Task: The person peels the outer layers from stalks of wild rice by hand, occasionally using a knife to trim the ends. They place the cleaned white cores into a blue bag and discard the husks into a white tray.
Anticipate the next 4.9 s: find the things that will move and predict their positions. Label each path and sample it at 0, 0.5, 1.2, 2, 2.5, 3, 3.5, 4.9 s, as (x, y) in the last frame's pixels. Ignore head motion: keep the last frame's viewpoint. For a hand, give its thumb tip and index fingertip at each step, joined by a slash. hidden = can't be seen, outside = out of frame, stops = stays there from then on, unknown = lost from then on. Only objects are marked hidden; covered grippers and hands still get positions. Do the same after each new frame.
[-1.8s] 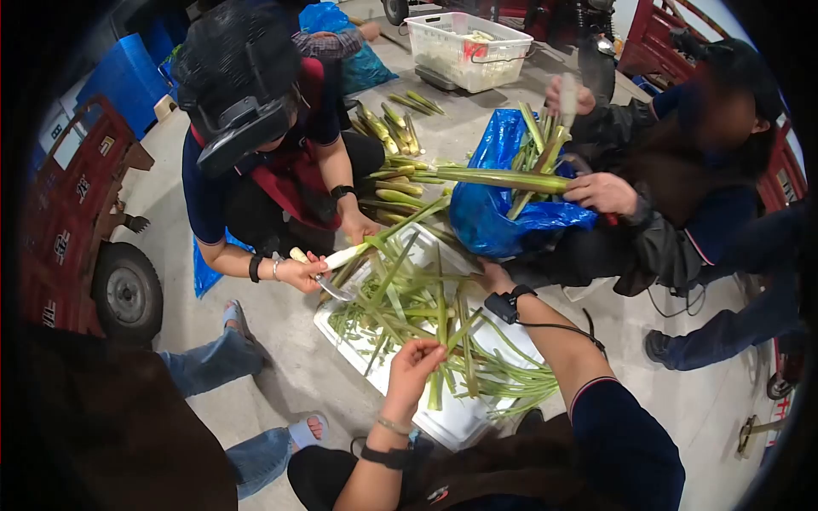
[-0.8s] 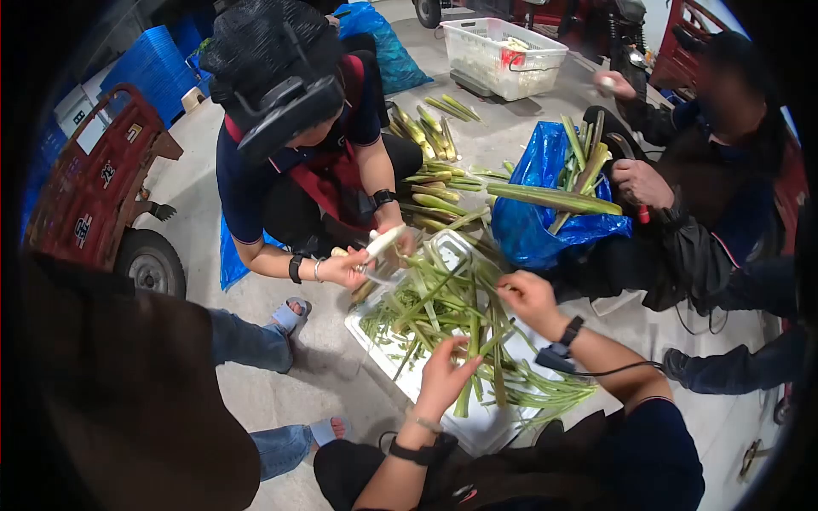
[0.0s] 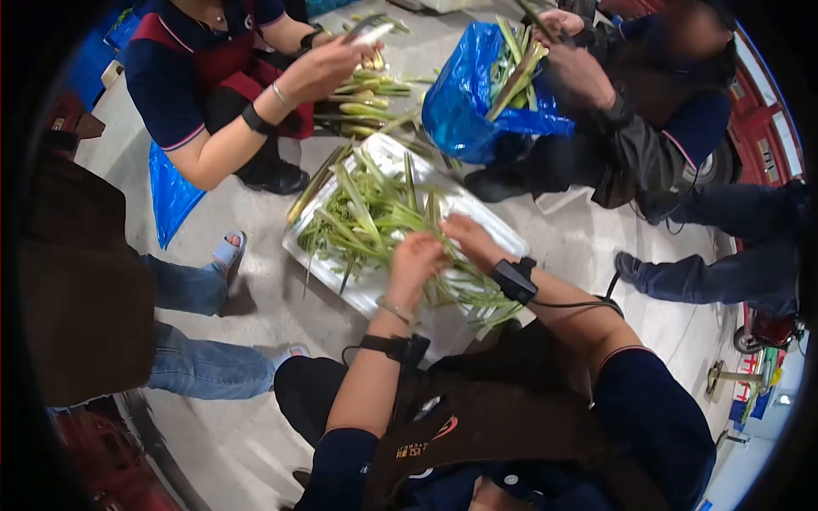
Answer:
wild rice stalk with green husk and white core: hidden (404, 227) (443, 200) (432, 189) (441, 208) (394, 226) (393, 236) (437, 210)
left hand: (435, 245)/(435, 239) (373, 227)/(371, 222) (440, 230)/(436, 227) (438, 221)/(422, 221) (446, 226)/(436, 230) (376, 215)/(394, 219) (371, 215)/(393, 228) (461, 242)/(444, 236)
right hand: (441, 231)/(443, 229) (431, 241)/(430, 218) (448, 210)/(441, 204) (441, 206)/(430, 190) (444, 212)/(437, 199) (423, 221)/(418, 241) (408, 304)/(416, 313) (438, 219)/(442, 232)

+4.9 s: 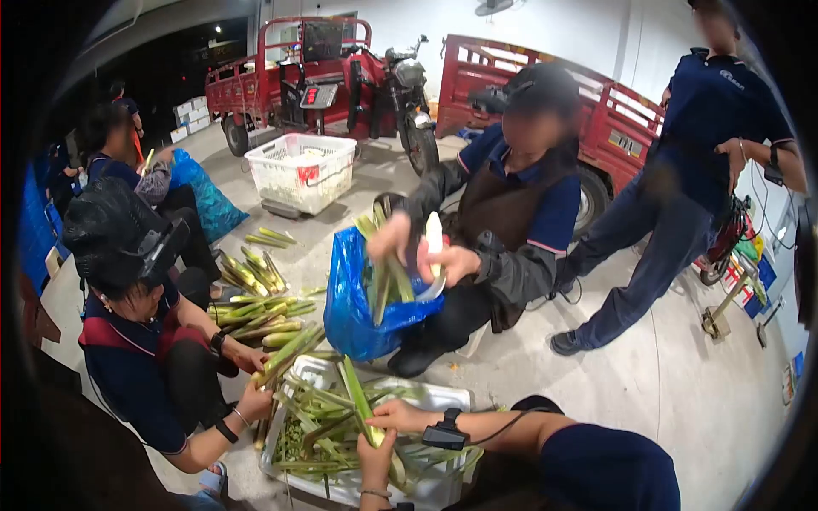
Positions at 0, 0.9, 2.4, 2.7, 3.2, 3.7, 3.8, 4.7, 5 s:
wild rice stalk with green husk and white core: (366, 415) (380, 416) (376, 409) (370, 421) (351, 420) (342, 444) (342, 446) (365, 444) (362, 443)
left hand: (393, 431)/(381, 431) (402, 433)/(391, 431) (379, 424)/(378, 427) (380, 425)/(371, 431) (356, 423)/(351, 424) (307, 433)/(325, 432) (301, 436)/(319, 433) (331, 425)/(346, 420) (329, 424)/(345, 421)
right hand: (369, 422)/(378, 429) (389, 421)/(387, 425) (382, 412)/(368, 399) (376, 412)/(367, 402) (363, 410)/(360, 402) (361, 414)/(353, 414) (359, 420)/(352, 423) (359, 443)/(355, 425) (364, 440)/(357, 428)

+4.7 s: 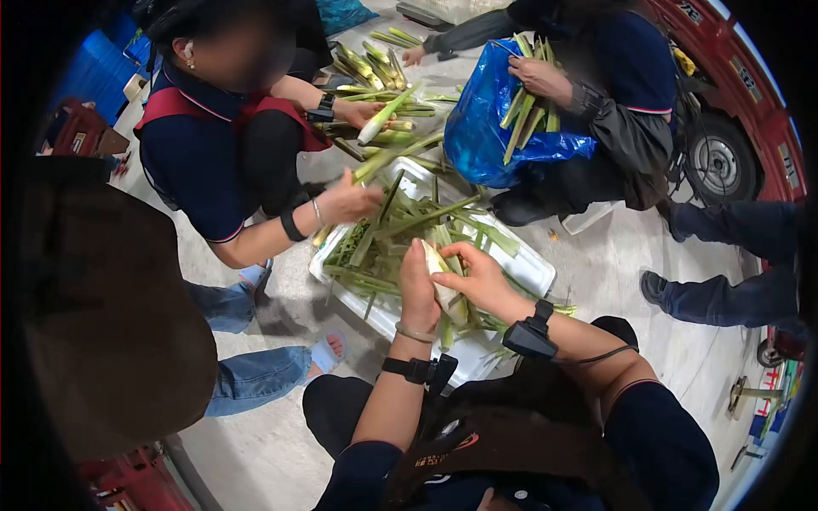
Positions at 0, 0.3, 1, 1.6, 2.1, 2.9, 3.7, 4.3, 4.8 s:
wild rice stalk with green husk and white core: (444, 281) (440, 279) (400, 275) (363, 264) (434, 271) (440, 272) (448, 270) (453, 279) (456, 297)
left hand: (415, 243)/(435, 243) (413, 241)/(432, 245) (351, 242)/(378, 239) (319, 247)/(343, 241) (399, 241)/(423, 236) (420, 236)/(438, 233) (452, 258)/(455, 248) (454, 258)/(459, 253) (427, 254)/(459, 257)
right hand: (437, 277)/(442, 253) (445, 276)/(443, 258) (455, 307)/(449, 302) (450, 290)/(446, 277) (444, 275)/(444, 267) (457, 260)/(462, 234) (461, 268)/(457, 263) (461, 269)/(461, 265) (465, 251)/(464, 248)

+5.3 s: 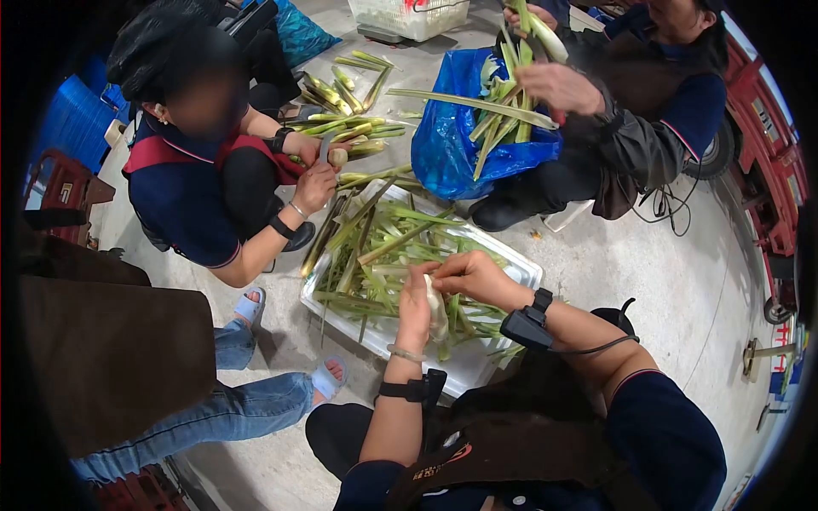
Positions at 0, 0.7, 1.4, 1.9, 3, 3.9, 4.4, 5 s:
wild rice stalk with green husk and white core: (435, 308) (432, 299) (408, 300) (413, 278) (422, 281) (422, 281) (401, 281) (423, 280)
left hand: (412, 269)/(437, 266) (403, 264)/(421, 262) (366, 265)/(392, 267) (381, 265)/(411, 253) (391, 258)/(429, 252) (399, 258)/(427, 257) (364, 259)/(399, 249) (403, 255)/(421, 252)
right hand: (438, 287)/(436, 285) (425, 286)/(424, 276) (433, 306)/(439, 297) (424, 293)/(423, 269) (429, 286)/(432, 270) (425, 283)/(434, 274) (426, 303)/(425, 288) (427, 288)/(435, 285)

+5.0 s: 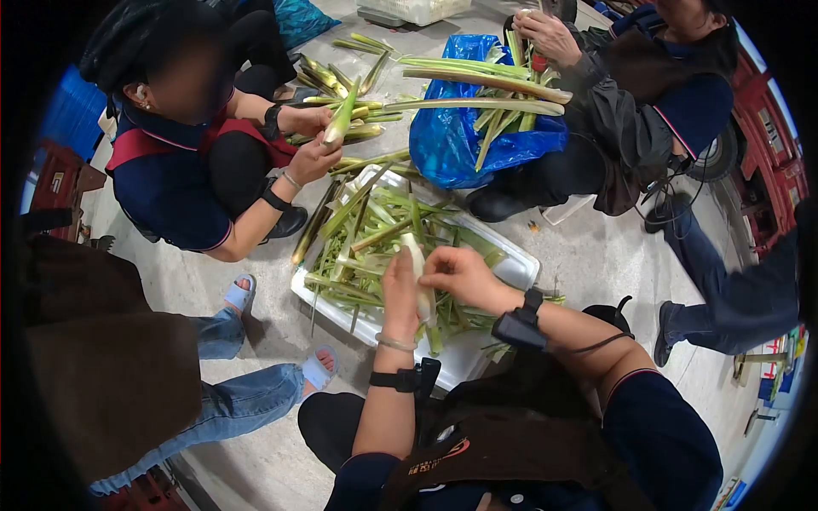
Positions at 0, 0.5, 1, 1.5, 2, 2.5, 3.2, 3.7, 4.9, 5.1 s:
wild rice stalk with green husk and white core: (418, 277) (416, 281) (409, 283) (412, 279) (412, 279) (416, 282) (416, 285) (384, 287) (425, 259) (452, 233)
left hand: (398, 250)/(416, 246) (391, 254)/(405, 244) (382, 257)/(401, 248) (393, 254)/(408, 245) (397, 254)/(407, 245) (396, 255)/(409, 246) (397, 258)/(413, 249) (354, 263)/(379, 253) (177, 438)/(138, 433) unknown
right hand: (422, 286)/(430, 282) (420, 277)/(425, 265) (423, 308)/(426, 303) (422, 279)/(426, 272) (422, 279)/(425, 270) (422, 273)/(424, 265) (424, 280)/(426, 271) (429, 328)/(424, 319) (464, 291)/(452, 287) (473, 267)/(467, 265)

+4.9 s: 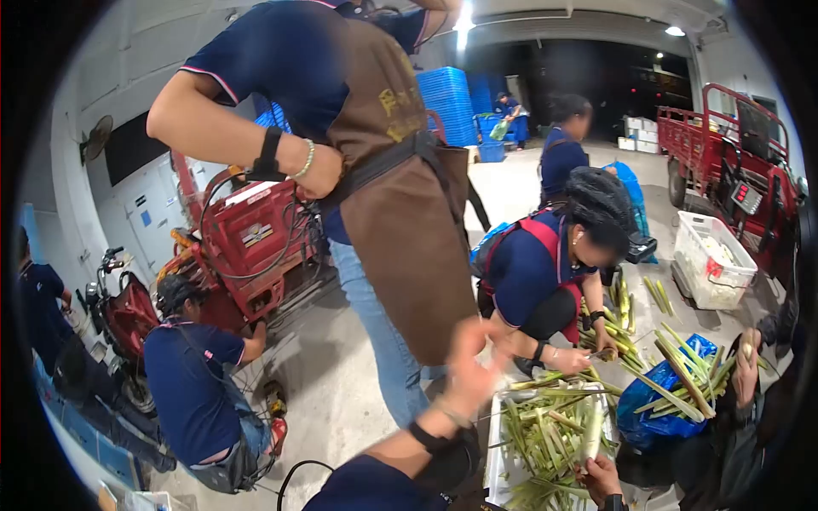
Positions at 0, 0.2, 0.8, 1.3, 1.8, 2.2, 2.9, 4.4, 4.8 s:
wild rice stalk with green husk and white core: (592, 432) (609, 436) (597, 438) (560, 461) (575, 461) (597, 432) (622, 416) (688, 387) (740, 306)
left hand: (506, 355)/(496, 336) (304, 253)/(293, 250) (345, 274)/(313, 256) (535, 464)/(556, 434) (561, 469)/(557, 466) (568, 436)/(572, 446) (569, 439)/(571, 437) (520, 432)/(521, 429) (544, 443)/(546, 429)
right hand: (589, 461)/(584, 457) (600, 459)/(598, 458) (591, 457)/(588, 455) (571, 461)/(566, 460) (591, 455)/(595, 447) (612, 438)/(605, 443) (604, 438)/(619, 422) (691, 393)/(683, 397) (614, 456)/(614, 459)

